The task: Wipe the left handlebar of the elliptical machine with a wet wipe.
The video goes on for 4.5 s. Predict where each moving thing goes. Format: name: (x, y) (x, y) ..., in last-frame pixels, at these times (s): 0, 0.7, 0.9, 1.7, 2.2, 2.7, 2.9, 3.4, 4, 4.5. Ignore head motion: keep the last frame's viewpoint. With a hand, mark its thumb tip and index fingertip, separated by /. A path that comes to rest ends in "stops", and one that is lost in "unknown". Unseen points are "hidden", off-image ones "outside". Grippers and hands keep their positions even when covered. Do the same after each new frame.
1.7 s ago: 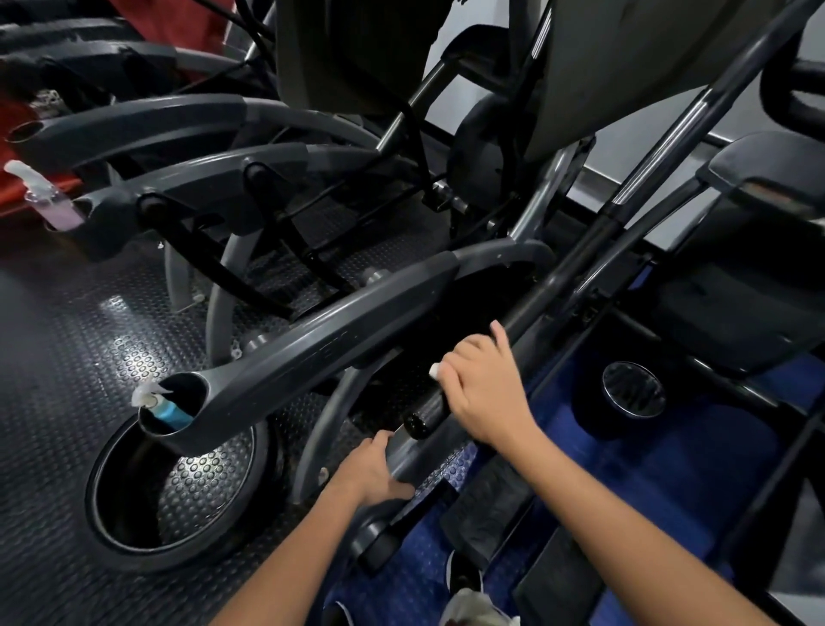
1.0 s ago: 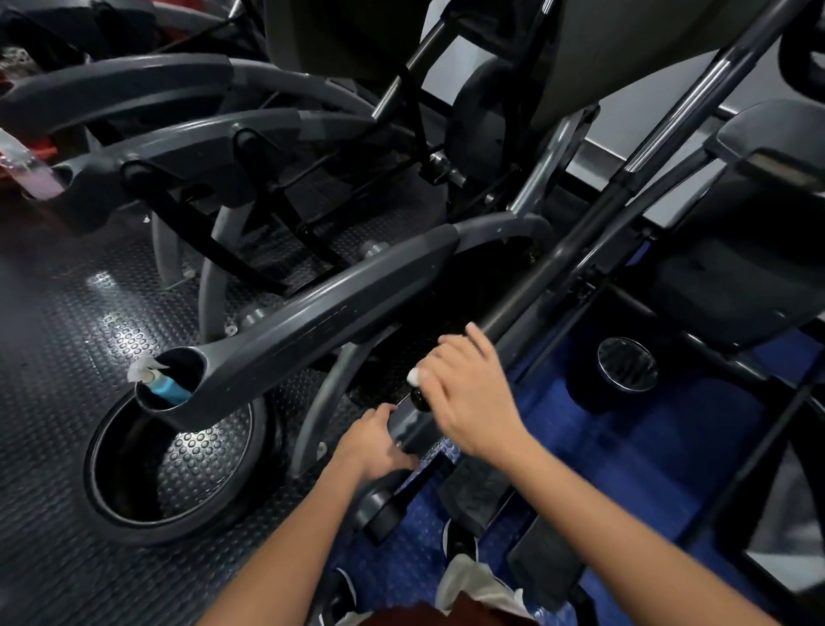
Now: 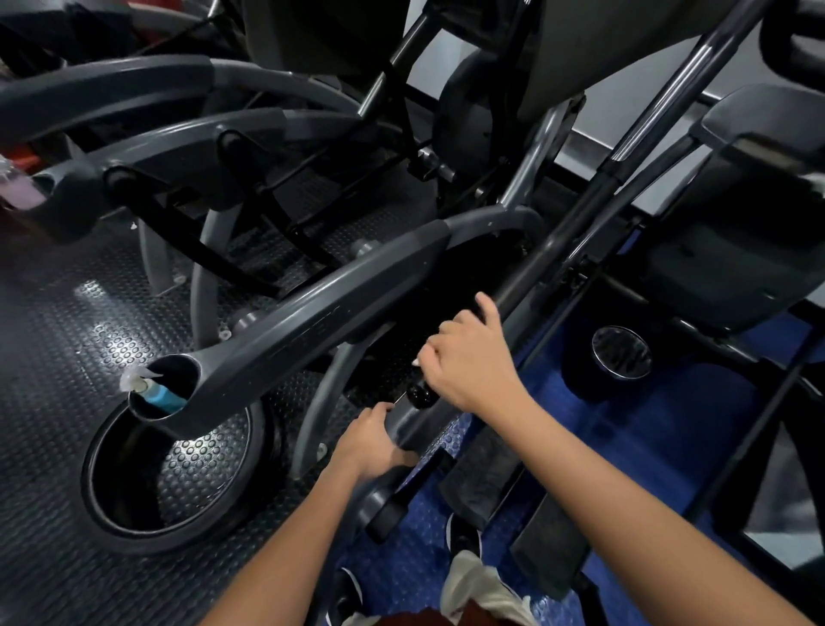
white wet wipe: (418, 361) (479, 325) (467, 348) (514, 290) (475, 337) (531, 270) (471, 342) (535, 266) (559, 238) (496, 310)
right hand: (433, 339)/(441, 359) (471, 334)/(502, 315) (458, 344)/(439, 351) (500, 283)/(485, 295) (459, 326)/(435, 344) (513, 263)/(499, 281) (451, 330)/(433, 356) (507, 264)/(498, 275) (540, 235)/(537, 246) (467, 299)/(466, 316)

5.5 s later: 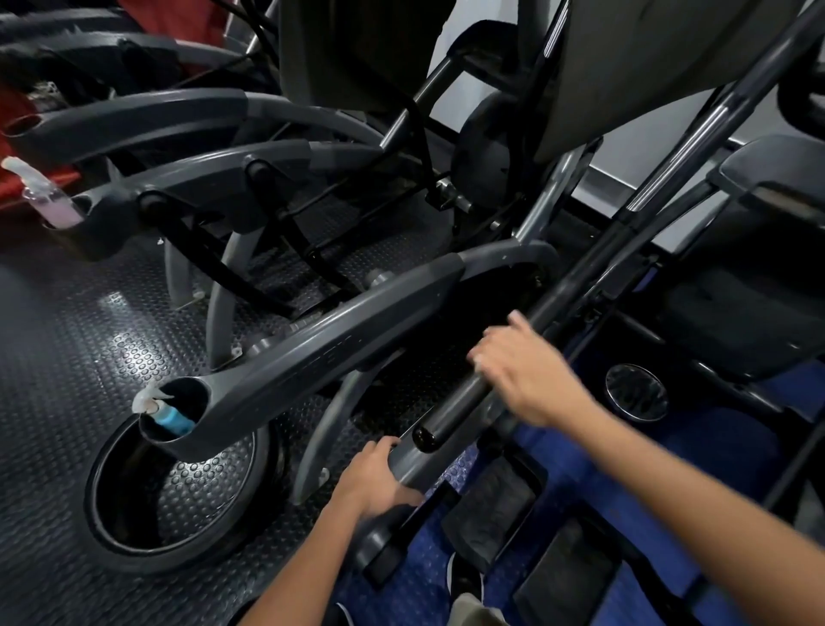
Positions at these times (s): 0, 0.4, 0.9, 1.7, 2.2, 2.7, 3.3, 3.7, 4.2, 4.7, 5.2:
white wet wipe: hidden hidden hidden hidden hidden (445, 411) (440, 405) (527, 310) (543, 298) (467, 369) (454, 381)
right hand: (485, 361)/(478, 363) (505, 320)/(518, 343) (546, 282)/(554, 285) (501, 319)/(512, 343) (520, 315)/(515, 328) (451, 406)/(435, 401) (439, 425)/(414, 412) (492, 326)/(482, 346) (523, 308)/(511, 302) (465, 382)/(442, 373) (431, 418)/(411, 421)

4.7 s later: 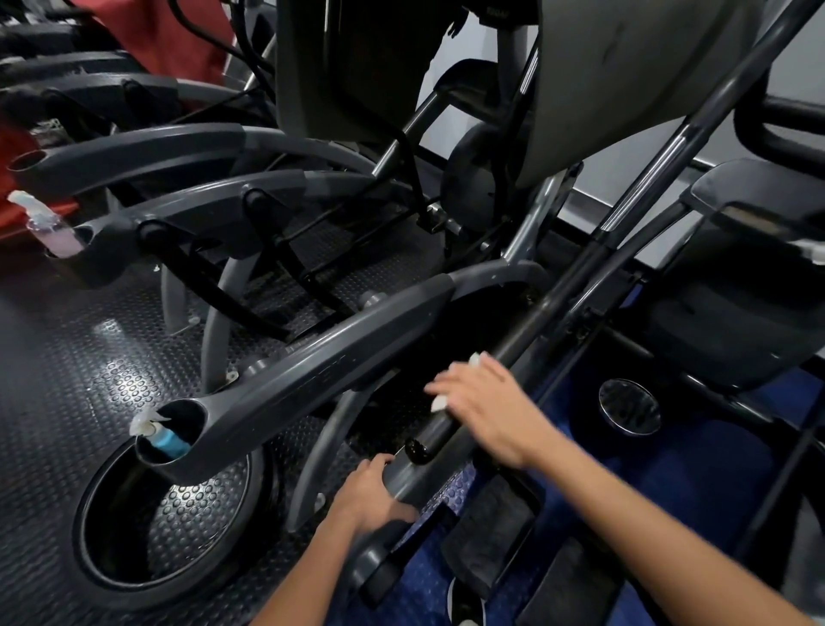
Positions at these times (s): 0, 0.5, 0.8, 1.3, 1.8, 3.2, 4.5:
white wet wipe: (456, 382) (444, 394) (527, 316) (443, 391) hidden (474, 368) (523, 318)
right hand: (454, 394)/(432, 388) (421, 429)/(403, 434) (503, 334)/(492, 325) (427, 427)/(408, 423) (455, 366)/(461, 389) (434, 401)/(424, 415) (482, 338)/(483, 360)

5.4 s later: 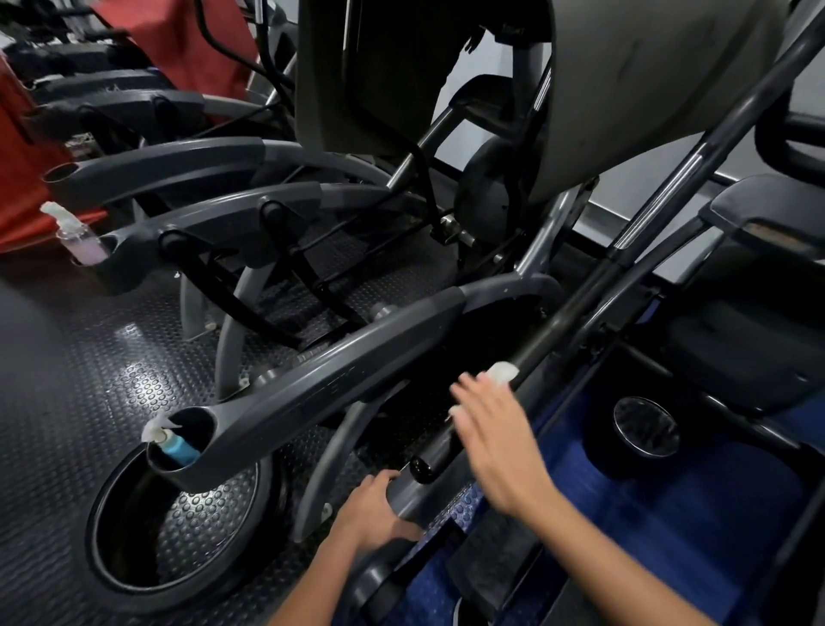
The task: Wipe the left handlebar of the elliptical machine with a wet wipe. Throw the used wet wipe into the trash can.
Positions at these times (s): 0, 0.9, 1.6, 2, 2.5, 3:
white wet wipe: (498, 377) (571, 343) outside outside outside (698, 405)
left hand: (426, 532)/(401, 472) (469, 326)/(470, 326) outside (805, 276)/(800, 283) (759, 315)/(751, 321) (669, 388)/(665, 388)
right hand: (461, 411)/(454, 388) (582, 331)/(572, 337) outside outside outside (707, 413)/(701, 410)

